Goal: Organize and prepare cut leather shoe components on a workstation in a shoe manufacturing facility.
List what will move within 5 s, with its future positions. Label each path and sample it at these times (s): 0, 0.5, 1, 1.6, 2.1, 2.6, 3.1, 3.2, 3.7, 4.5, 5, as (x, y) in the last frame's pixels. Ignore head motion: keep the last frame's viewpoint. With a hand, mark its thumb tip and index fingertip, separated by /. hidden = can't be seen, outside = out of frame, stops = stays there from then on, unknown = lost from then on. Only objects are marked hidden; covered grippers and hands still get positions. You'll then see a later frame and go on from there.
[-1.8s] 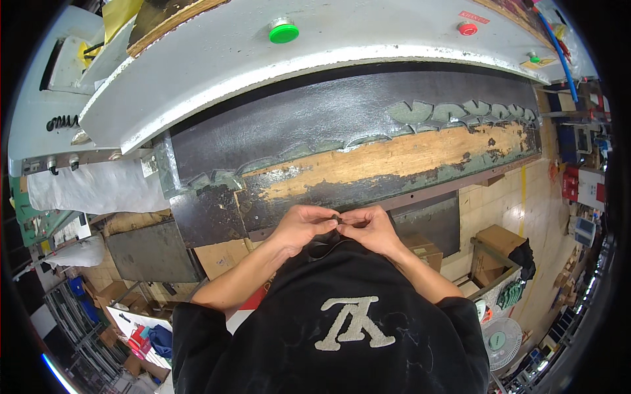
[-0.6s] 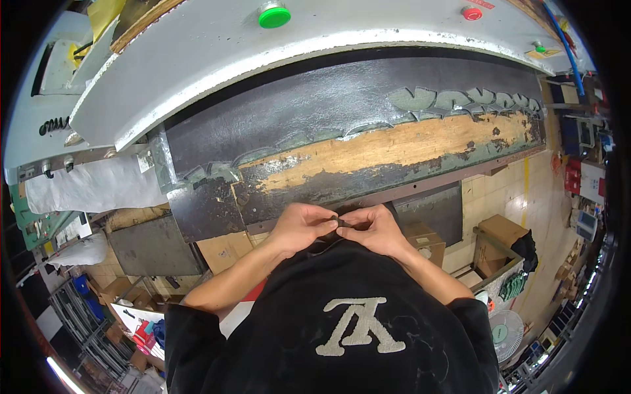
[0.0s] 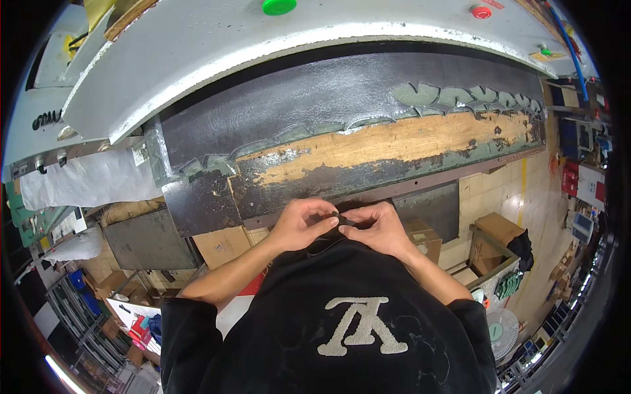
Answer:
left hand: (334, 221)/(336, 216) (345, 216)/(338, 215) (340, 214)/(342, 224) (341, 210)/(343, 219) (320, 219)/(321, 211) (343, 225)/(342, 220) (355, 251)/(360, 237) (356, 263)/(370, 247) (349, 224)/(354, 209) (355, 224)/(357, 218) (354, 217)/(355, 212)
right hand: (342, 228)/(343, 216) (343, 233)/(343, 221) (346, 232)/(344, 218) (343, 230)/(342, 218) (353, 227)/(353, 220) (346, 235)/(347, 224) (379, 258)/(379, 250) (383, 271)/(385, 262) (368, 226)/(366, 215) (357, 225)/(361, 222) (365, 230)/(365, 223)

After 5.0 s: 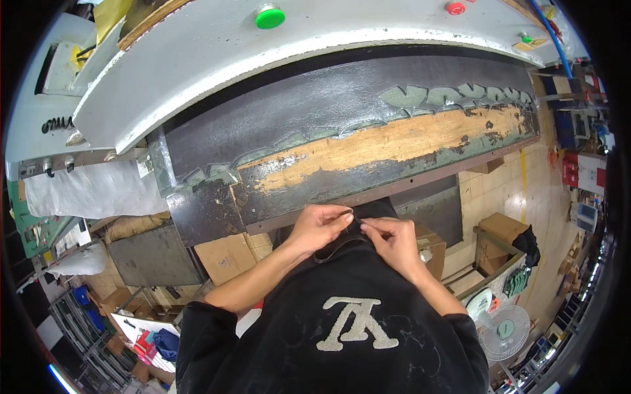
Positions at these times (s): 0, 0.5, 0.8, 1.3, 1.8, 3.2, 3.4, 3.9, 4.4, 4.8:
left hand: (352, 216)/(353, 213) (354, 224)/(355, 224) (353, 220)/(354, 211) (350, 218)/(351, 209) (351, 223)/(354, 211) (339, 215)/(335, 198) (316, 231)/(316, 223) (345, 233)/(340, 224) (327, 244)/(335, 229) (356, 245)/(362, 234)
right hand: (363, 229)/(363, 222) (361, 223)/(359, 218) (359, 222)/(361, 218) (372, 232)/(369, 223) (366, 225)/(364, 217) (349, 221)/(343, 211) (358, 240)/(357, 223) (355, 224)/(353, 214) (377, 242)/(370, 231) (394, 269)/(391, 250)

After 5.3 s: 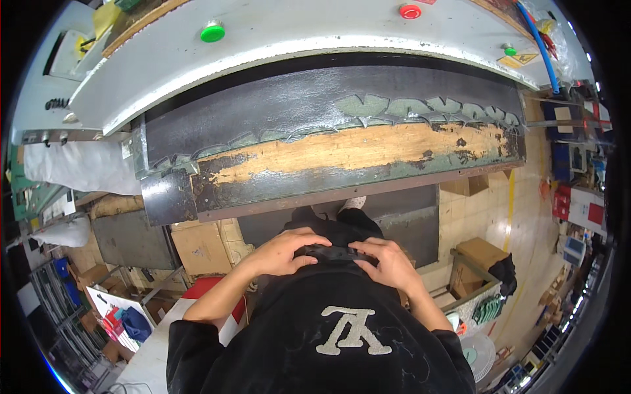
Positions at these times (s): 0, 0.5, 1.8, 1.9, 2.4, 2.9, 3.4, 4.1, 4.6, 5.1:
green fan-shaped cutting die: hidden outside outside outside outside outside outside (249, 181) (180, 143) (138, 156)
left hand: (312, 261)/(331, 243) (354, 277)/(363, 256) (364, 193)/(358, 164) (368, 106)/(359, 75) outside outside (249, 75)/(244, 74) (252, 207)/(245, 210) (174, 207)/(173, 201) (55, 270)/(49, 273)
right hand: (357, 263)/(351, 247) (383, 267)/(376, 254) (382, 251)/(367, 245) (374, 263)/(357, 257) (354, 226)/(336, 193) outside outside (248, 193)/(253, 168) (178, 135)/(192, 112) (149, 184)/(146, 149)

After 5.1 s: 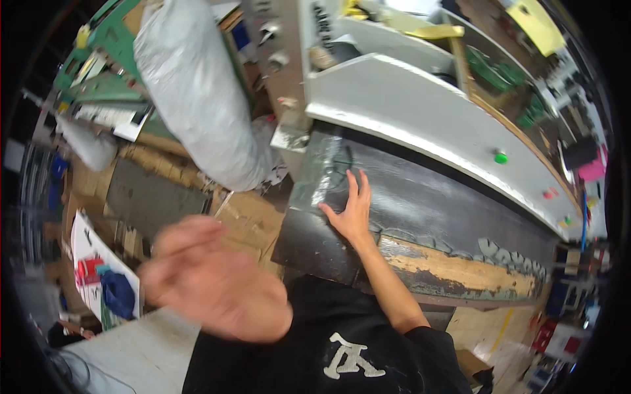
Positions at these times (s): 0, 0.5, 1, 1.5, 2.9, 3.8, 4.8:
green fan-shaped cutting die: (340, 169) (349, 168) (355, 181) (369, 196) (377, 187) (368, 209) (373, 188)
left hand: (233, 280)/(161, 255) (200, 313)/(132, 322) (293, 60)/(285, 53) (356, 201)/(366, 177) (367, 212)/(357, 193) (349, 214)/(350, 193) (370, 204)/(360, 177)
right hand: (323, 203)/(353, 170) (335, 189)/(350, 189) (354, 203)/(364, 189) (387, 194)/(395, 185) (363, 220)/(373, 214) (376, 225)/(387, 207) (359, 239)/(364, 232)

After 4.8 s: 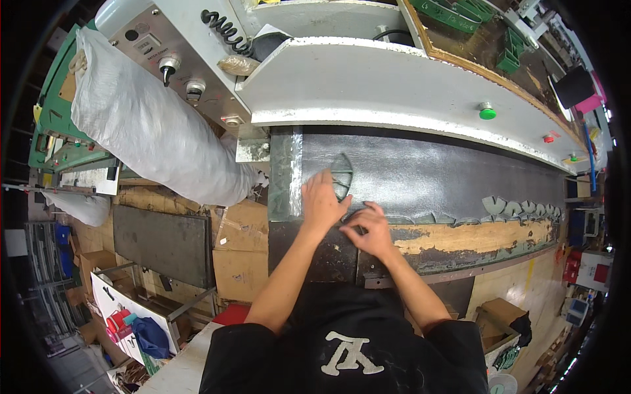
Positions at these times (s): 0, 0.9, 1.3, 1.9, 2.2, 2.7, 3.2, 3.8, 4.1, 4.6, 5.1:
green fan-shaped cutting die: (341, 177) (344, 191) (342, 181) (344, 199) (342, 201) (354, 198) (360, 195) (355, 196) (356, 195) (356, 195) (372, 187)
dark glossy leather sheet: (449, 177) (449, 177) (449, 177) (449, 177) (449, 177) (435, 176) (435, 179) (432, 175) (433, 173) (432, 174) (437, 174)
left hand: (344, 194)/(325, 169) (323, 203)/(303, 186) (343, 201)/(329, 168) (326, 209)/(317, 191) (326, 211)/(309, 194) (325, 209)/(319, 198) (327, 207)/(323, 198) (319, 203)/(307, 195) (320, 204)/(313, 199) (322, 208)/(316, 197) (336, 207)/(331, 193)
right hand: (344, 234)/(347, 225) (353, 209)/(364, 204) (363, 206)/(376, 192) (355, 212)/(363, 188) (357, 213)/(366, 190) (365, 211)/(372, 186) (369, 208)/(375, 184) (367, 207)/(375, 185) (366, 208)/(374, 185) (367, 208)/(375, 185) (373, 200)/(386, 180)

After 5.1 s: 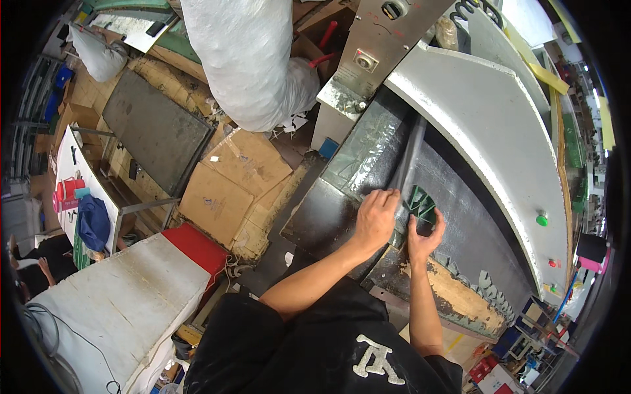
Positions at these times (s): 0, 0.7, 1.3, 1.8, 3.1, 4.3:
green fan-shaped cutting die: (420, 206) (426, 208) (417, 202) (398, 202) (397, 202) (402, 196)
left hand: (392, 207)/(396, 190) (404, 214)/(409, 197) (378, 191)/(373, 173) (382, 202)/(394, 181) (379, 211)/(393, 170) (388, 198)/(397, 173)
right hand: (413, 217)/(436, 209) (417, 217)/(439, 211) (416, 216)/(443, 209) (400, 220)/(422, 205) (398, 221)/(416, 203) (403, 214)/(422, 198)

